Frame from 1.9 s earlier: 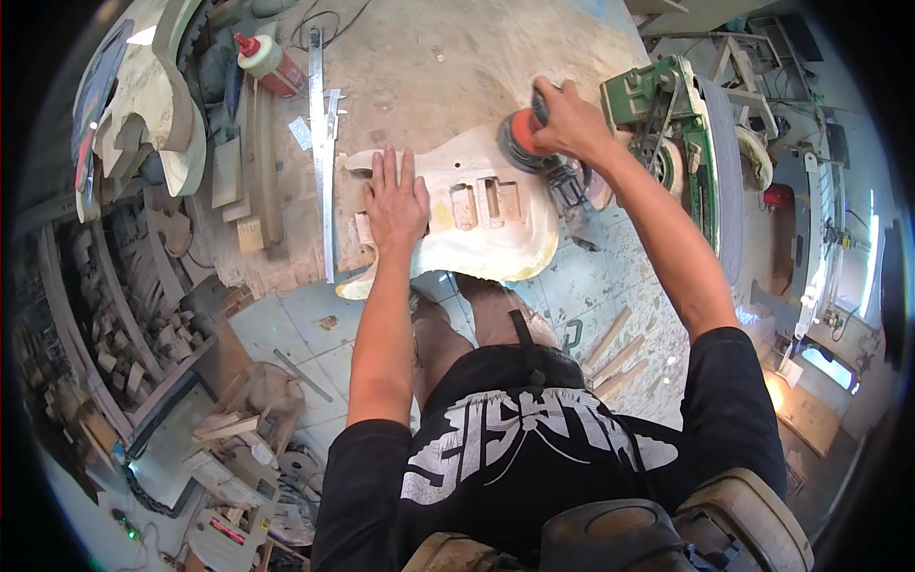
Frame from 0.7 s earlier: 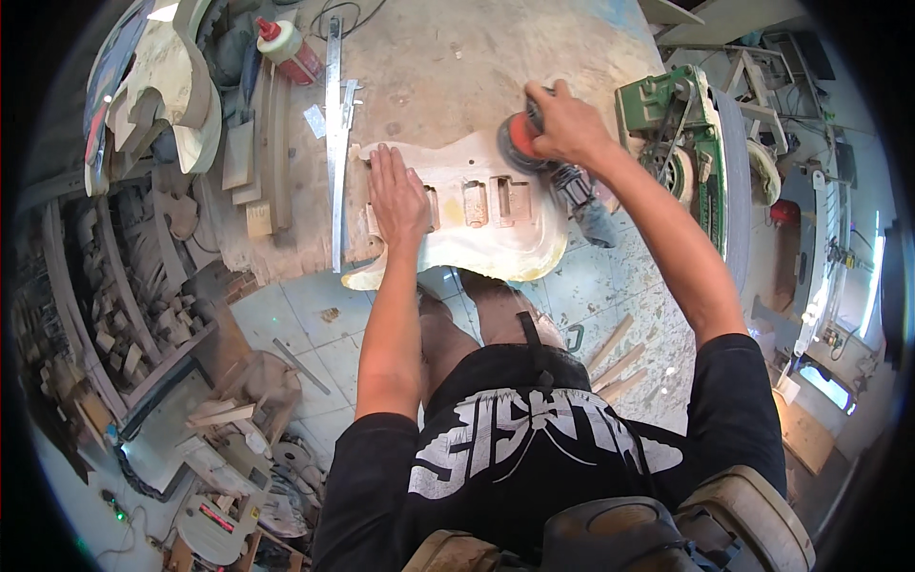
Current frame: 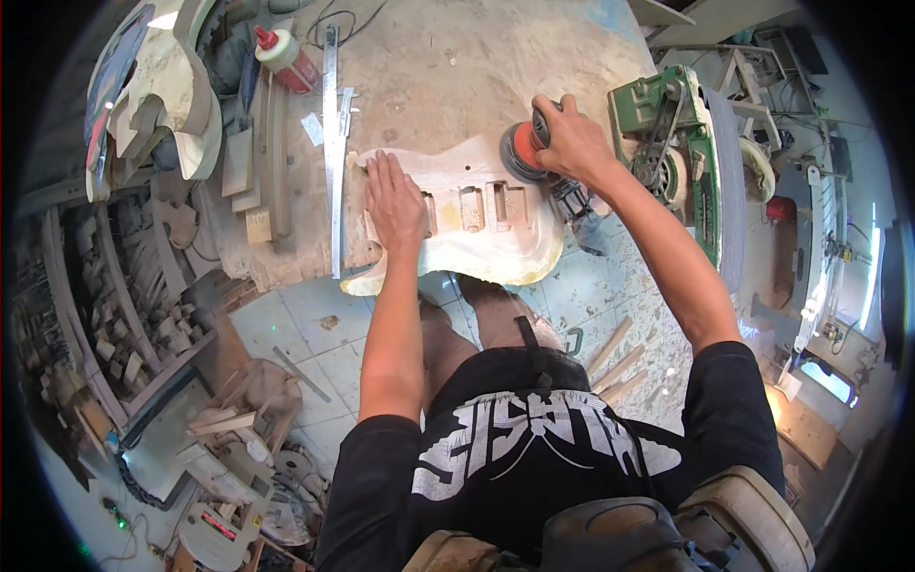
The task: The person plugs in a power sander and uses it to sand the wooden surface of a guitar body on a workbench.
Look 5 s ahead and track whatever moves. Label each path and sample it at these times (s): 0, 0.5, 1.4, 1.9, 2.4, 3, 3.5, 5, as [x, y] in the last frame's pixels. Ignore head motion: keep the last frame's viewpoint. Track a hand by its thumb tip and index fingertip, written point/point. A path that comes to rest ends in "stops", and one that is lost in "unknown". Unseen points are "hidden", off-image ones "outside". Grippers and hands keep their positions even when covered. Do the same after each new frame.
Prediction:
orange and black orbital sander: [532, 146] [523, 146] [553, 177] [528, 154] [535, 150] [553, 159] [535, 173] [536, 156]
right hand: [542, 146]/[534, 107] [536, 144]/[528, 104] [568, 190]/[571, 145] [543, 151]/[538, 113] [552, 157]/[547, 114] [561, 168]/[567, 126] [545, 190]/[546, 147] [550, 159]/[548, 118]

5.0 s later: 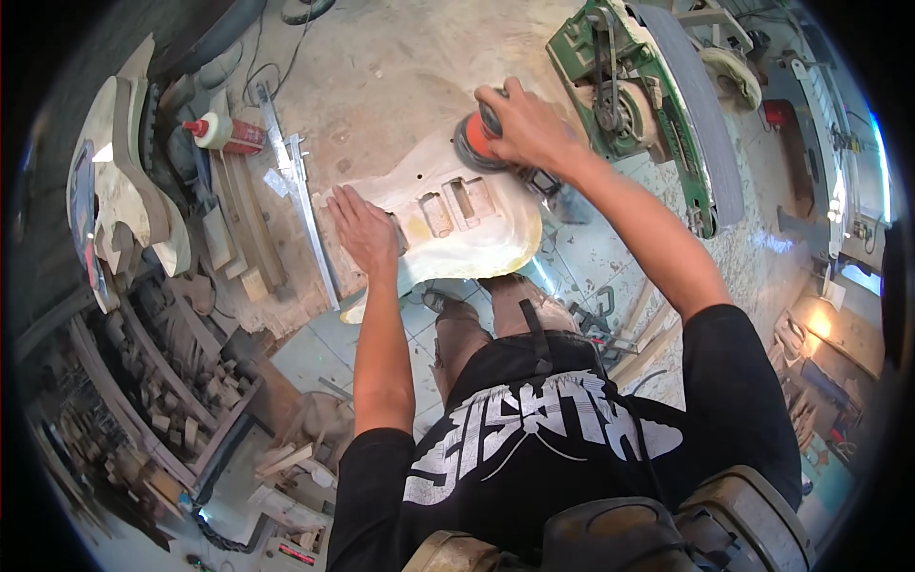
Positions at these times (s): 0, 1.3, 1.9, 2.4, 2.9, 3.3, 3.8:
orange and black orbital sander: [483, 139] [516, 207] [530, 164] [531, 184] [538, 181] [524, 144] [512, 138]
right hand: [499, 137]/[482, 97] [533, 224]/[524, 187] [542, 174]/[539, 131] [544, 199]/[545, 154] [551, 196]/[552, 152] [539, 153]/[536, 108] [527, 143]/[524, 100]

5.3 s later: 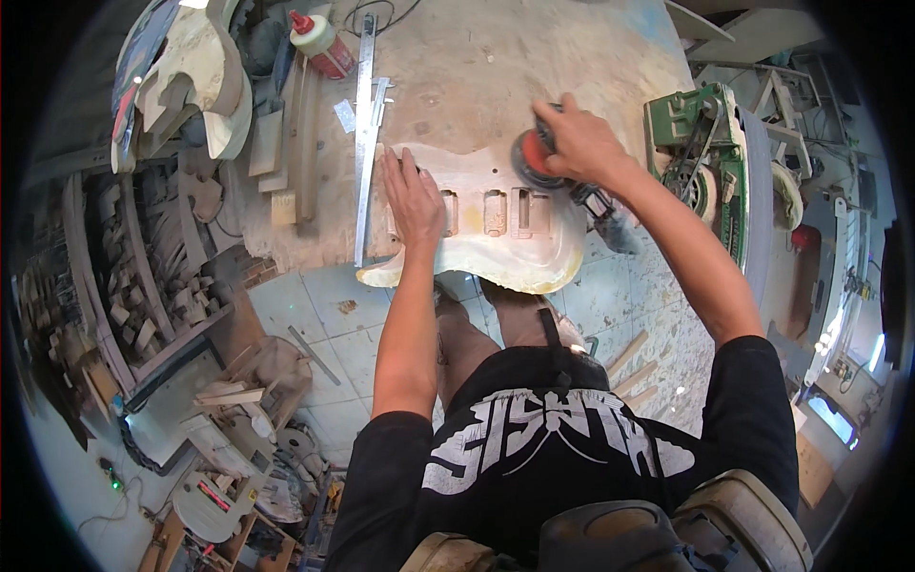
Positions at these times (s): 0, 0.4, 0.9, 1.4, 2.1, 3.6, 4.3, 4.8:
orange and black orbital sander: [540, 156] [572, 168] [536, 175] [629, 227] [601, 258] [569, 292] [566, 261] [562, 262]
pale wooden guitar body with routed cavities: [483, 217] [481, 213] [472, 209] [489, 213] [502, 170] [511, 175] stops
left hand: [423, 172]/[402, 149] [453, 215]/[430, 197] [497, 236]/[456, 255] [494, 257]/[455, 254] [488, 206]/[464, 197] [490, 181]/[449, 118] stops
right hand: [552, 152]/[536, 109] [583, 175]/[584, 127] [554, 180]/[541, 137] [632, 246]/[654, 204] [601, 277]/[623, 243] [575, 317]/[575, 288] [578, 290]/[581, 254] [573, 293]/[573, 257]

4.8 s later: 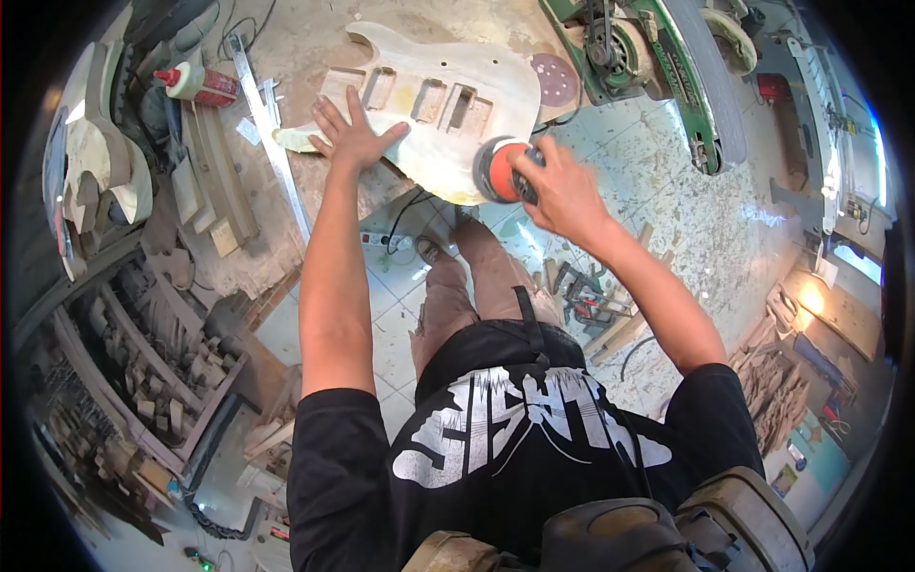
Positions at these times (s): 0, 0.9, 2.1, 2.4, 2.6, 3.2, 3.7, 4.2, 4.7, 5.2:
orange and black orbital sander: [508, 170] [482, 160] [518, 87] [512, 98] [482, 152] [512, 162] [522, 180] [522, 187] [513, 188] [469, 175]
right hand: [534, 199]/[515, 160] [504, 180]/[485, 138] [536, 90]/[532, 49] [531, 102]/[529, 61] [508, 170]/[487, 129] [534, 191]/[518, 147] [548, 211]/[534, 171] [544, 217]/[528, 178] [539, 217]/[518, 183] [502, 198]/[466, 169]

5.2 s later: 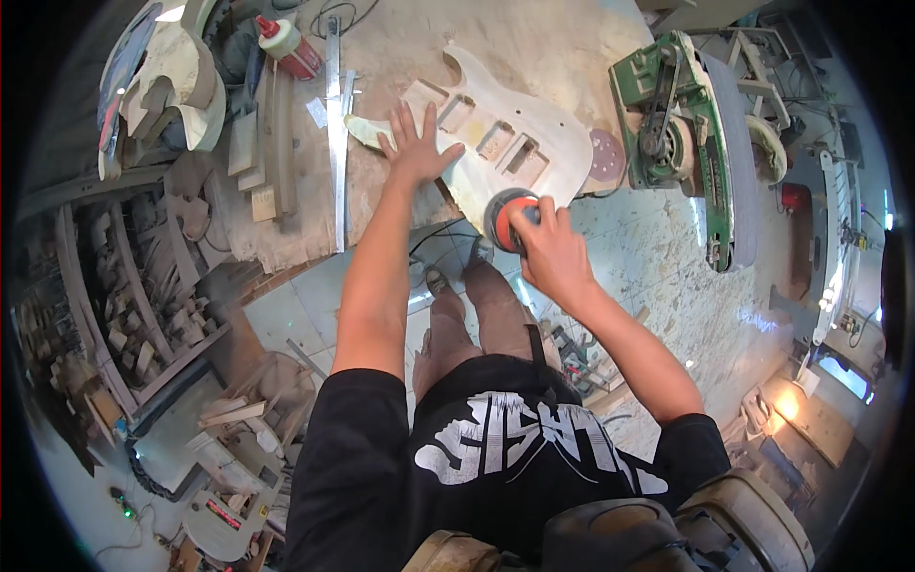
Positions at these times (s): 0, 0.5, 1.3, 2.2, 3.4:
orange and black orbital sander: [513, 220] [504, 190] [483, 185] [496, 207] [492, 174]
left hand: [466, 150]/[428, 100] [437, 154]/[418, 100] [392, 140]/[406, 102] unknown
right hand: [535, 250]/[513, 215] [530, 207]/[506, 174] [505, 196]/[474, 170] [525, 224]/[489, 204] [516, 177]/[490, 153]

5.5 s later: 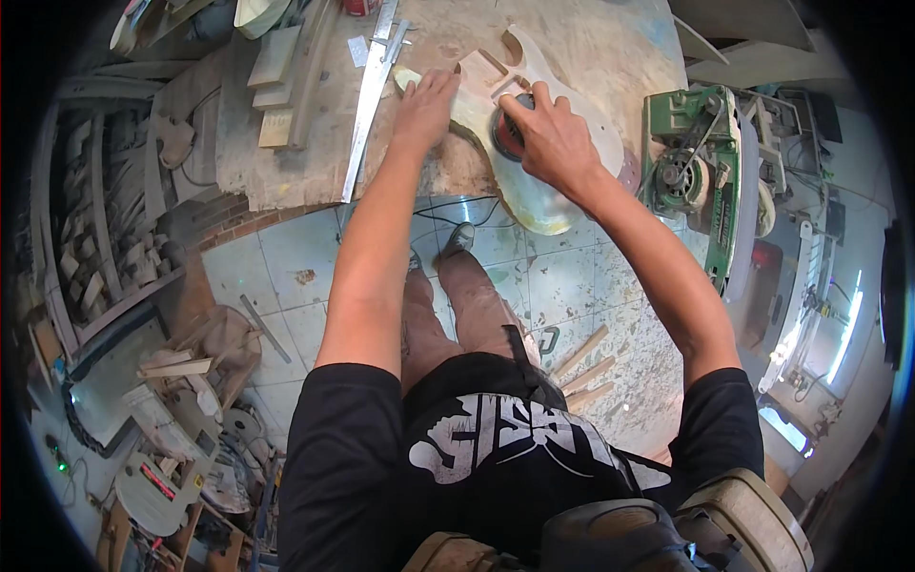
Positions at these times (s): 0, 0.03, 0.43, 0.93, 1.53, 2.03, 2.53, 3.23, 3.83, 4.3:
orange and black orbital sander: [512, 129] [509, 131] [500, 137] [521, 161] [508, 124] [574, 243] [605, 295] [587, 280] stops
pale wooden guitar body with routed cavities: [526, 123] [526, 123] [528, 121] [531, 119] [532, 121] [535, 129] [520, 133] [510, 138] [498, 142] [485, 126]
right hand: [517, 139]/[508, 112] [516, 138]/[508, 111] [507, 142]/[500, 115] [539, 173]/[523, 145] [532, 137]/[514, 102] [590, 272]/[581, 235] [604, 316]/[636, 287] [584, 300]/[617, 272] stops

